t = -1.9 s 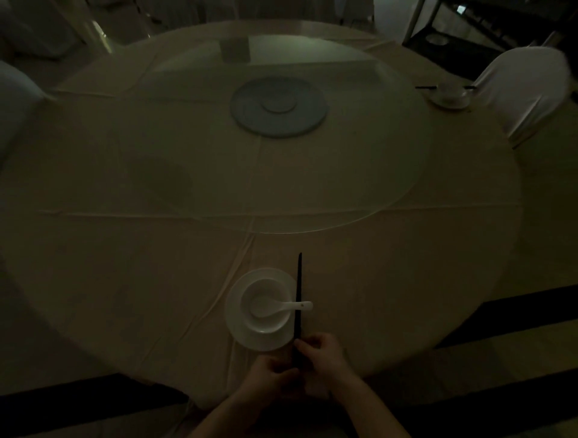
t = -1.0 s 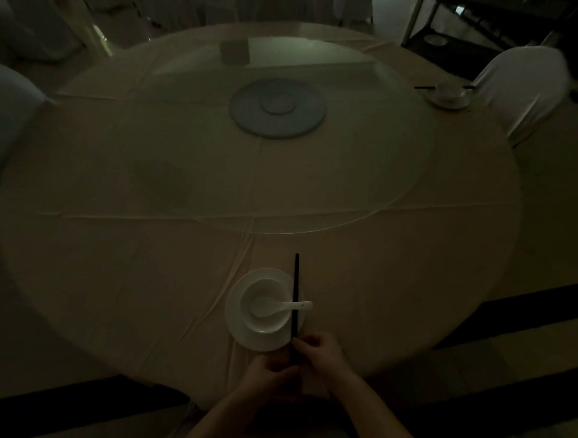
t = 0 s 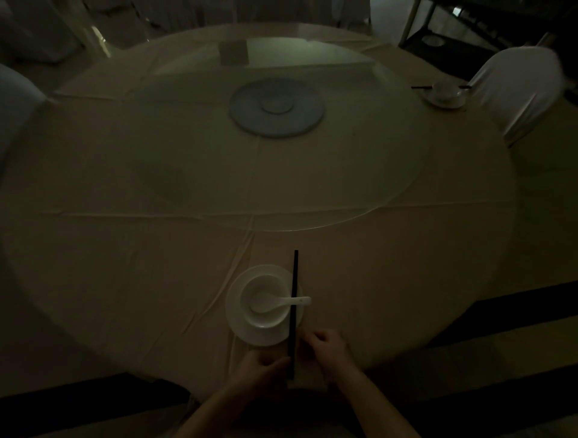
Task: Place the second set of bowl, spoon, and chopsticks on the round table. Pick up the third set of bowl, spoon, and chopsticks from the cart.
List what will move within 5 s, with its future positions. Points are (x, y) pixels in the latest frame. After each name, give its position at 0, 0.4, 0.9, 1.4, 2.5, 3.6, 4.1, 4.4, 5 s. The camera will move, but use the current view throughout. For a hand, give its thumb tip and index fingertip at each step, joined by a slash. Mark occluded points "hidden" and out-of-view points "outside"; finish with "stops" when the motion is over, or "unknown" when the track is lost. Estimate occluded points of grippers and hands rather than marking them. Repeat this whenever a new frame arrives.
left hand: (288, 361)/(284, 376) (236, 286)/(222, 312) (332, 183)/(323, 177) outside outside outside outside outside outside
right hand: (302, 332)/(299, 347) (325, 277)/(334, 289) (397, 201)/(398, 152) outside outside outside outside outside outside

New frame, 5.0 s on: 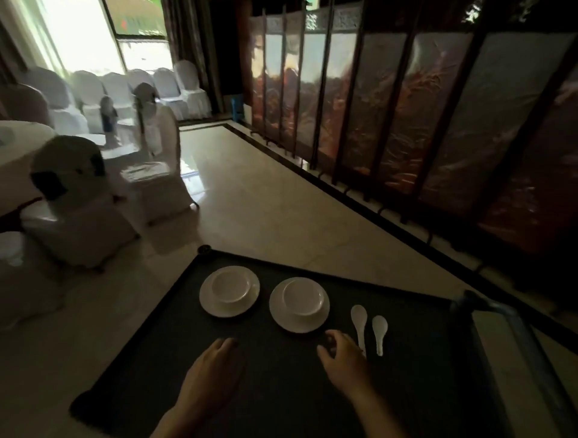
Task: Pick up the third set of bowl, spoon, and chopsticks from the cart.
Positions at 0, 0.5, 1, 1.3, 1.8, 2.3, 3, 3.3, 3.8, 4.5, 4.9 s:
white bowl with saucer: (300, 303) (300, 303) (298, 301) (299, 311) (318, 333) (366, 346) (381, 348) (379, 348) (376, 349) (359, 344) (338, 337)
black chopsticks: hidden hidden hidden hidden hidden hidden hidden (471, 401) (468, 403) (462, 391) (447, 375)
left hand: (244, 354)/(239, 334) (275, 317)/(265, 298) (281, 294)/(272, 289) (279, 299)/(275, 302) (291, 306)/(295, 309) (339, 318)/(343, 319) (352, 318)/(356, 319) (351, 319)/(353, 320) (350, 321)/(350, 320) (332, 316)/(335, 318) (311, 313)/(315, 314)
right hand: (317, 345)/(325, 327) (323, 330)/(334, 329) (316, 325)/(325, 318) (320, 331)/(327, 322) (339, 361)/(348, 348) (435, 397)/(436, 393) (462, 417)/(470, 416) (464, 420)/(471, 416) (454, 425)/(468, 418) (449, 407)/(450, 423) (442, 382)/(441, 388)

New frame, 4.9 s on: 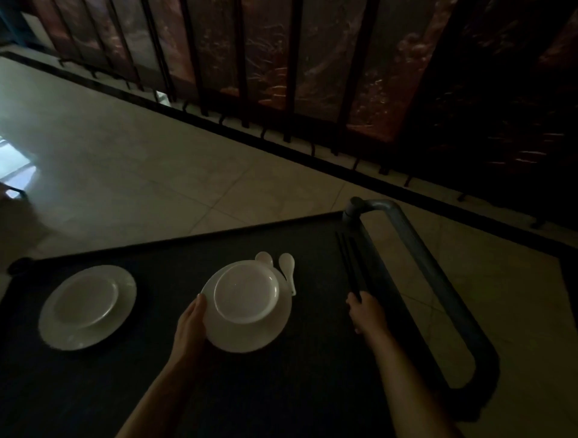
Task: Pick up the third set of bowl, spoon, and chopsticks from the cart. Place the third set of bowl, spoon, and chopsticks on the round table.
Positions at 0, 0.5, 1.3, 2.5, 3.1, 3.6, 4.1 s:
white bowl with saucer: (246, 304) (211, 313) (197, 303) outside hidden hidden hidden
black chopsticks: (353, 284) (305, 266) (268, 257) outside hidden hidden hidden
small white soup spoon: (288, 272) (288, 273) (251, 259) outside hidden hidden hidden
left hand: (205, 293)/(212, 291) (166, 310)/(176, 305) (141, 301)/(157, 293) outside unknown
right hand: (350, 292)/(350, 296) (290, 275)/(301, 282) (249, 279)/(248, 287) outside unknown

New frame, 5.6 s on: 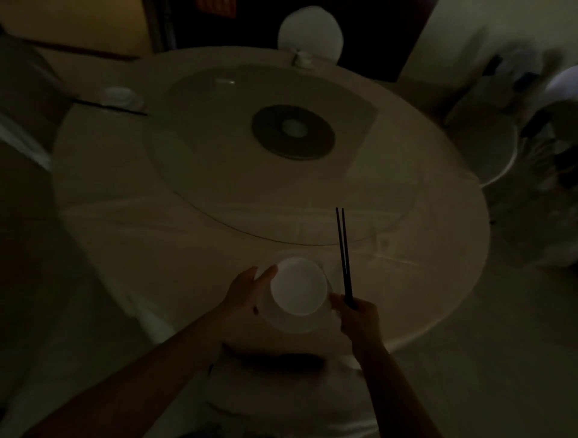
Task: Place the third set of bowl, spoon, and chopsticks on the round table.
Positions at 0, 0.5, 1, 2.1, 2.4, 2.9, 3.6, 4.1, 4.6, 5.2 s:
black chopsticks: (346, 271) (333, 268) (330, 269) (330, 263) (331, 265) (355, 283) (343, 297) (332, 293) (323, 293) (322, 293)
small white soup spoon: (335, 280) (321, 275) (318, 279) (299, 287) stops
left hand: (275, 264)/(272, 272) (275, 272)/(265, 274) (276, 276)/(270, 276) (267, 295)/(260, 294) (267, 297)/(261, 296) (284, 311)/(282, 318) (331, 343)/(330, 344) (330, 344)/(327, 345) (319, 342)/(316, 344) (317, 344)/(316, 347)
right hand: (331, 296)/(330, 304) (324, 291)/(327, 301) (322, 292)/(324, 304) (316, 286)/(323, 297) (315, 284)/(323, 298) (346, 299)/(340, 316) (334, 311)/(320, 328) (323, 324)/(321, 328) (316, 320)/(316, 329) (314, 321)/(315, 326)

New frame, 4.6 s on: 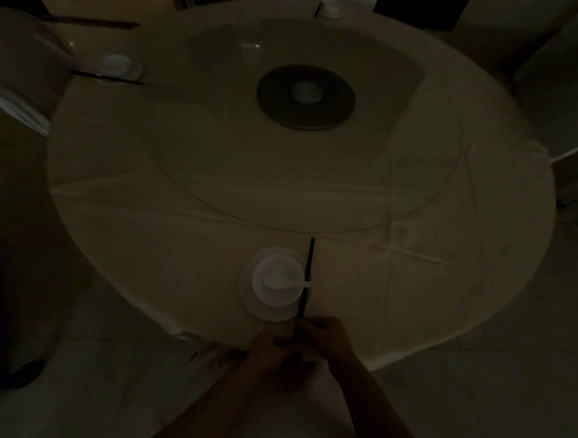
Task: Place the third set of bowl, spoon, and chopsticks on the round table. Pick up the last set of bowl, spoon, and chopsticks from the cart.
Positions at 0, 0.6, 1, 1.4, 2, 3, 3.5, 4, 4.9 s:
black chopsticks: (305, 294) (302, 294) (302, 294) (302, 293) (287, 270) hidden hidden hidden hidden
left hand: (300, 347)/(298, 349) (298, 350)/(297, 353) (295, 346)/(297, 349) (294, 343)/(294, 351) (136, 313)/(137, 317) unknown
right hand: (299, 322)/(298, 333) (296, 323)/(295, 330) (295, 323)/(293, 329) (294, 321)/(292, 329) (258, 303)/(264, 306) unknown

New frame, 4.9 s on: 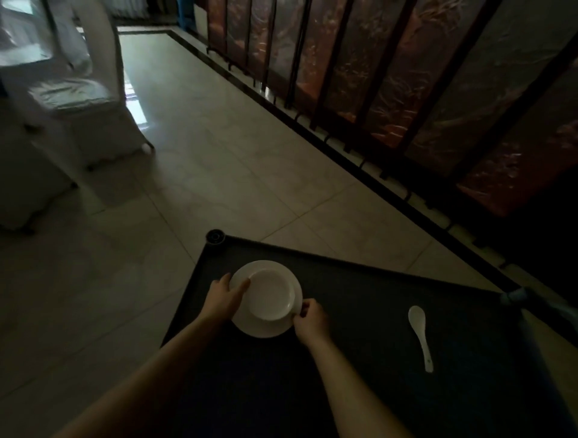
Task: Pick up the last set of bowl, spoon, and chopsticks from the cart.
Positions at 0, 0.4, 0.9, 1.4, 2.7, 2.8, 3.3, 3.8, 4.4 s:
white bowl with saucer: (266, 298) (309, 310) (449, 354) (511, 370) (363, 341) (355, 342) (336, 337) (236, 351) outside
long white soup spoon: (421, 334) (421, 334) hidden hidden (416, 333) (413, 330) (400, 320) (302, 318) outside
black chopsticks: hidden hidden hidden (547, 402) (418, 326) (417, 325) (407, 312) (310, 307) outside
left hand: (249, 277)/(229, 272) (294, 281)/(284, 286) (442, 315)/(423, 313) (509, 331)/(478, 324) (350, 316)/(332, 317) (340, 318)/(324, 320) (310, 311)/(300, 314) (175, 345)/(180, 338) unknown
right hand: (294, 316)/(298, 304) (339, 326)/(342, 315) (483, 379)/(489, 366) (551, 421)/(557, 414) (410, 342)/(419, 342) (413, 342)/(420, 341) (396, 326)/(390, 335) (296, 334)/(295, 336) outside

